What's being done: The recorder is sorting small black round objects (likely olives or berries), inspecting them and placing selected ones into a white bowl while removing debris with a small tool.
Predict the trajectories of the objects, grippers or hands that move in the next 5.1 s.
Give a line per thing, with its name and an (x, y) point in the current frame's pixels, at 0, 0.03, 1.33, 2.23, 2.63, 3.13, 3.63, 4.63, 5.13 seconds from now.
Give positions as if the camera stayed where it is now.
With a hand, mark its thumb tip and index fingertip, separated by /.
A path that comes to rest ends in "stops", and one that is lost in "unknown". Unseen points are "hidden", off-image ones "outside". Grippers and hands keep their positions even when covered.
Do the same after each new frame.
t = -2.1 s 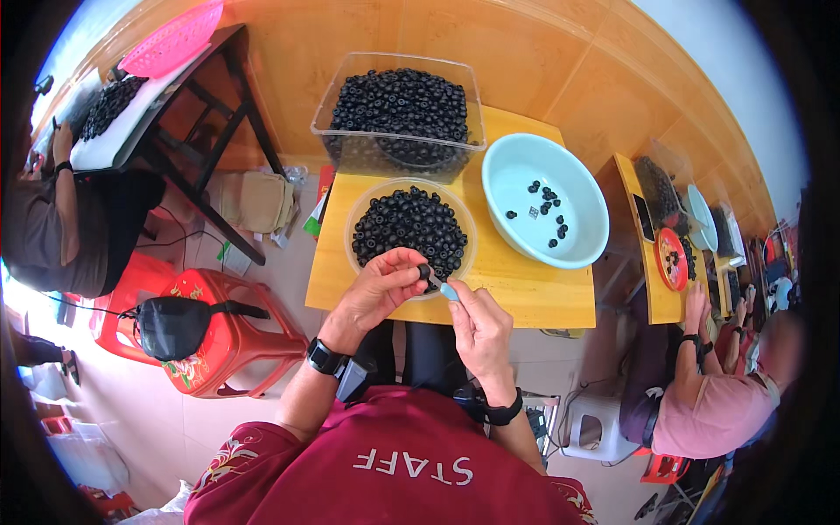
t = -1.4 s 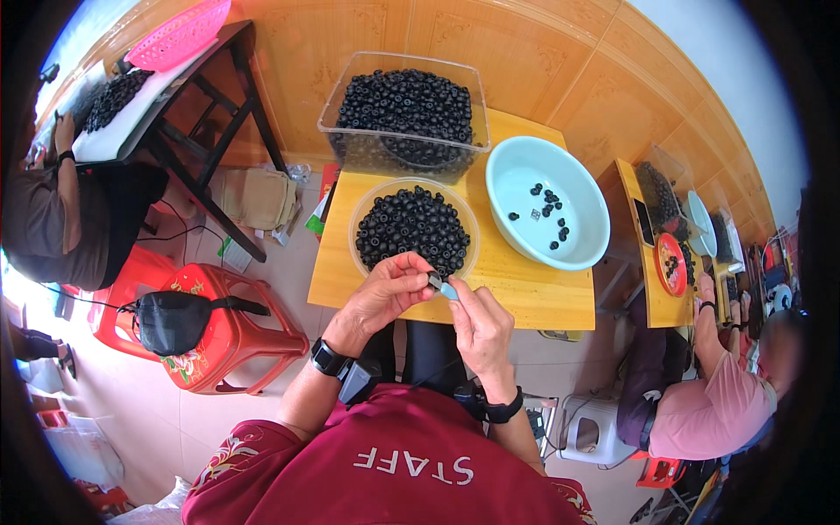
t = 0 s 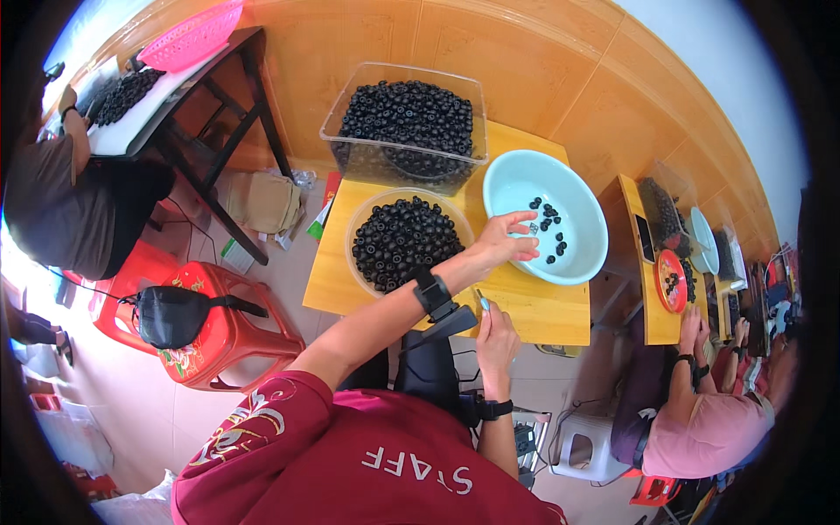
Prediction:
light blue craft knife: (484, 303) (485, 304) (489, 303) (442, 301) (444, 302) (487, 296) (491, 304) stops
left hand: (534, 237)/(532, 219) (530, 243)/(529, 226) (410, 240)/(409, 233) (418, 282)/(426, 273) (416, 286)/(422, 280) (420, 289)/(426, 281) (529, 227)/(528, 211) (387, 242)/(394, 240) (404, 252)/(405, 244)
right hand: (487, 313)/(490, 301) (488, 313)/(491, 301) (492, 311)/(495, 300) (447, 314)/(448, 292) (448, 311)/(450, 289) (491, 304)/(492, 292) (492, 311)/(495, 301) stops

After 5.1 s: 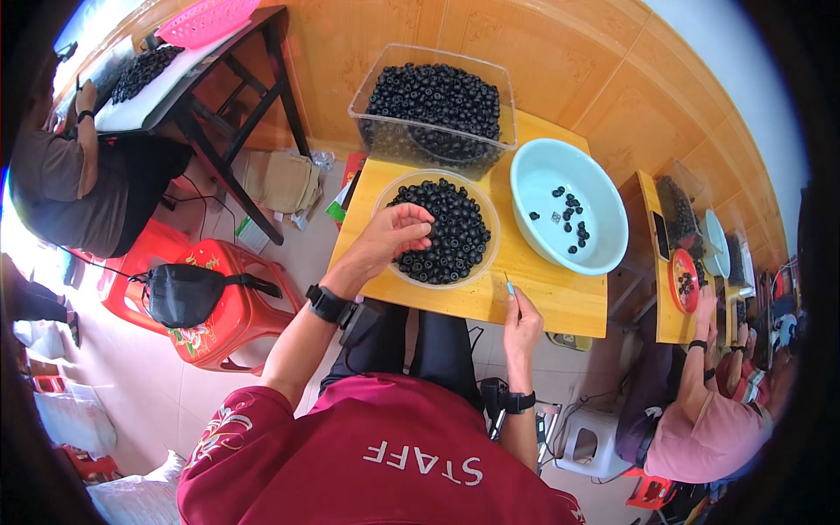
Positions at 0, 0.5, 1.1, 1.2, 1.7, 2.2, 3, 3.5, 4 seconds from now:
light blue craft knife: (511, 289) (461, 286) (459, 287) (460, 287) (519, 285) (626, 315) (717, 297) (782, 221) (789, 218)
small black bead: hidden (447, 266) (445, 271) (446, 272) (469, 261) hidden hidden hidden hidden
left hand: (426, 233)/(427, 225) (434, 259)/(444, 254) (434, 266)/(443, 260) (433, 267)/(442, 261) (461, 257)/(462, 253) (544, 228)/(549, 209) outside/(655, 517) unknown
right hand: (512, 297)/(515, 283) (466, 297)/(469, 276) (463, 298)/(466, 274) (462, 297)/(466, 273) (516, 293)/(521, 278) (600, 298)/(605, 273) (695, 321)/(721, 338) unknown

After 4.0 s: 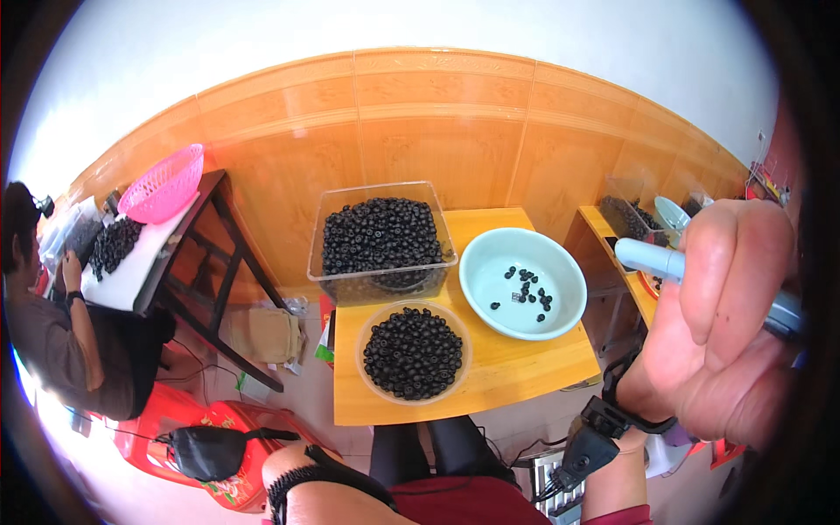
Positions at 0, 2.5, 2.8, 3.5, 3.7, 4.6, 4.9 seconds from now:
light blue craft knife: (677, 266) (682, 385) (594, 354) (495, 383) (495, 384) (442, 386) (436, 386)
right hand: (688, 238)/(696, 286) (649, 490)/(707, 346) (552, 354)/(555, 323) (483, 380)/(481, 381) (483, 382)/(482, 380) (447, 395)/(439, 375) (443, 395)/(434, 373)

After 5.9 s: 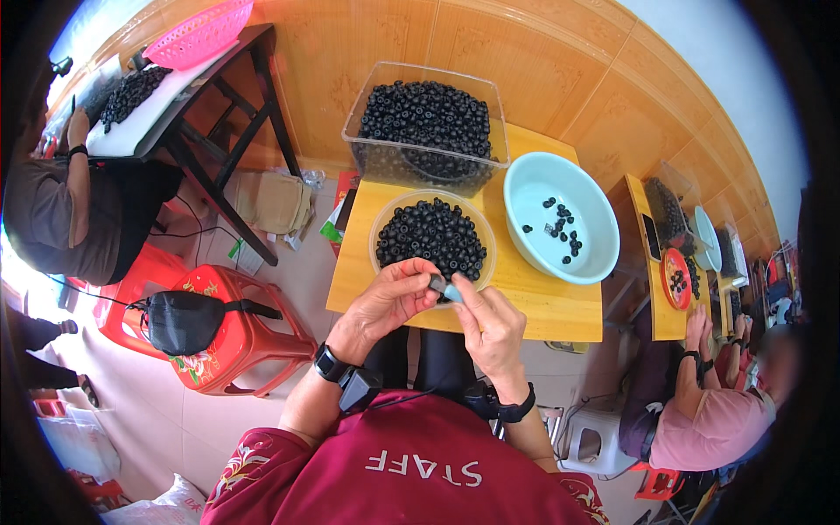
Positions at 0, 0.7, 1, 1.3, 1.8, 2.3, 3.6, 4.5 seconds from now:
light blue craft knife: (453, 294) (498, 304) (499, 307) (509, 306) (531, 304) (522, 309) (517, 313) (512, 315)
small black bead: (437, 282) (443, 276) (467, 279) (490, 283) (522, 287) (513, 295) hidden hidden
left hand: (424, 277)/(434, 272) (435, 275)/(440, 261) (489, 232)/(481, 223) (586, 230)/(578, 224) (515, 278)/(523, 274) (506, 286)/(513, 283) (438, 251)/(440, 243) (445, 272)/(442, 260)
right hand: (465, 299)/(466, 274) (501, 313)/(503, 298) (501, 314)/(503, 304) (504, 315)/(505, 303) (532, 315)/(541, 294) (525, 319)/(534, 297) (518, 321)/(522, 311) (516, 326)/(520, 310)

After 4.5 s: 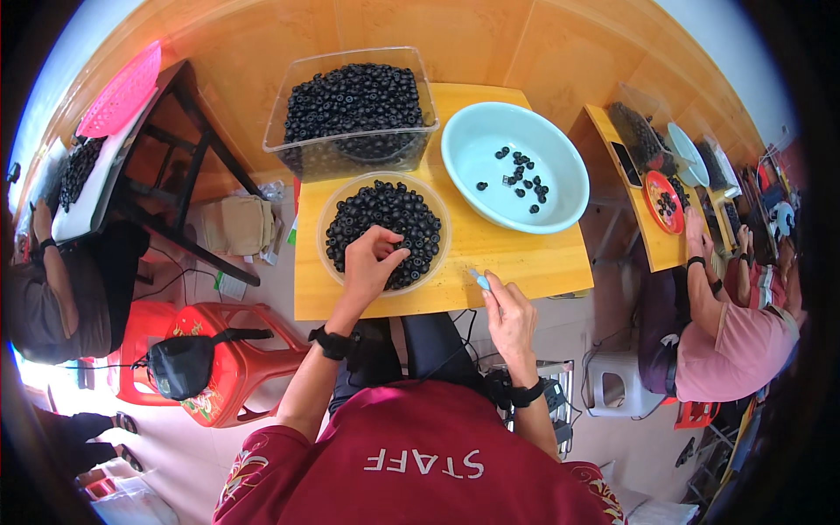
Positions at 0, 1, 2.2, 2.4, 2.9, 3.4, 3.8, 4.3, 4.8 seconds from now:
light blue craft knife: (483, 282) (436, 302) (480, 279) (479, 281) (485, 286) (482, 294) (483, 295) (484, 287) (439, 291)
small black bead: hidden (421, 287) (424, 297) (434, 270) hidden hidden hidden hidden hidden
small black bead: hidden hidden hidden hidden hidden hidden hidden (400, 259) (411, 275)
left hand: (402, 254)/(395, 243) (409, 285)/(416, 274) (414, 297)/(420, 289) (428, 268)/(430, 259) (486, 172)/(485, 159) (376, 247)/(376, 241) (387, 274)/(387, 258) (392, 257)/(397, 248) (400, 271)/(409, 261)
right hand: (490, 293)/(490, 276) (441, 312)/(440, 290) (484, 287)/(485, 272) (483, 289)/(483, 276) (480, 292)/(486, 274) (473, 297)/(479, 285) (475, 298)/(479, 286) (478, 291)/(482, 273) (444, 300)/(440, 279)

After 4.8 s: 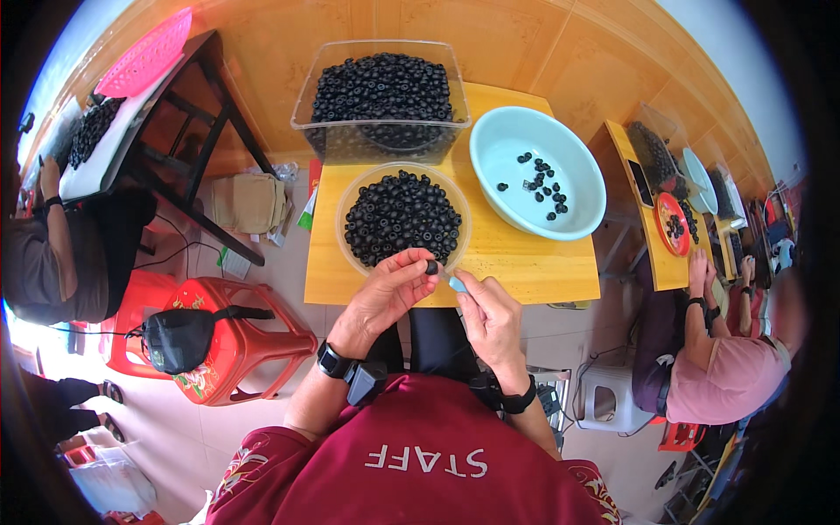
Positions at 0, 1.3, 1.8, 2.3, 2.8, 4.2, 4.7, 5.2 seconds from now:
light blue craft knife: (458, 285) (472, 272) (496, 276) (497, 275) (497, 275) (463, 284) (460, 285) (501, 273)
small black bead: (432, 266) (442, 287) (472, 238) hidden hidden hidden hidden hidden
left hand: (422, 262)/(431, 253) (433, 277)/(439, 271) (466, 234)/(467, 230) (497, 234)/(497, 226) (387, 238)/(388, 229) (431, 264)/(439, 252) (435, 269)/(439, 260) (439, 275)/(441, 268)
right hand: (463, 295)/(461, 274) (476, 287)/(476, 265) (500, 283)/(501, 272) (500, 282)/(501, 271) (501, 281)/(502, 271) (467, 296)/(468, 276) (463, 296)/(465, 272) (504, 281)/(504, 267)

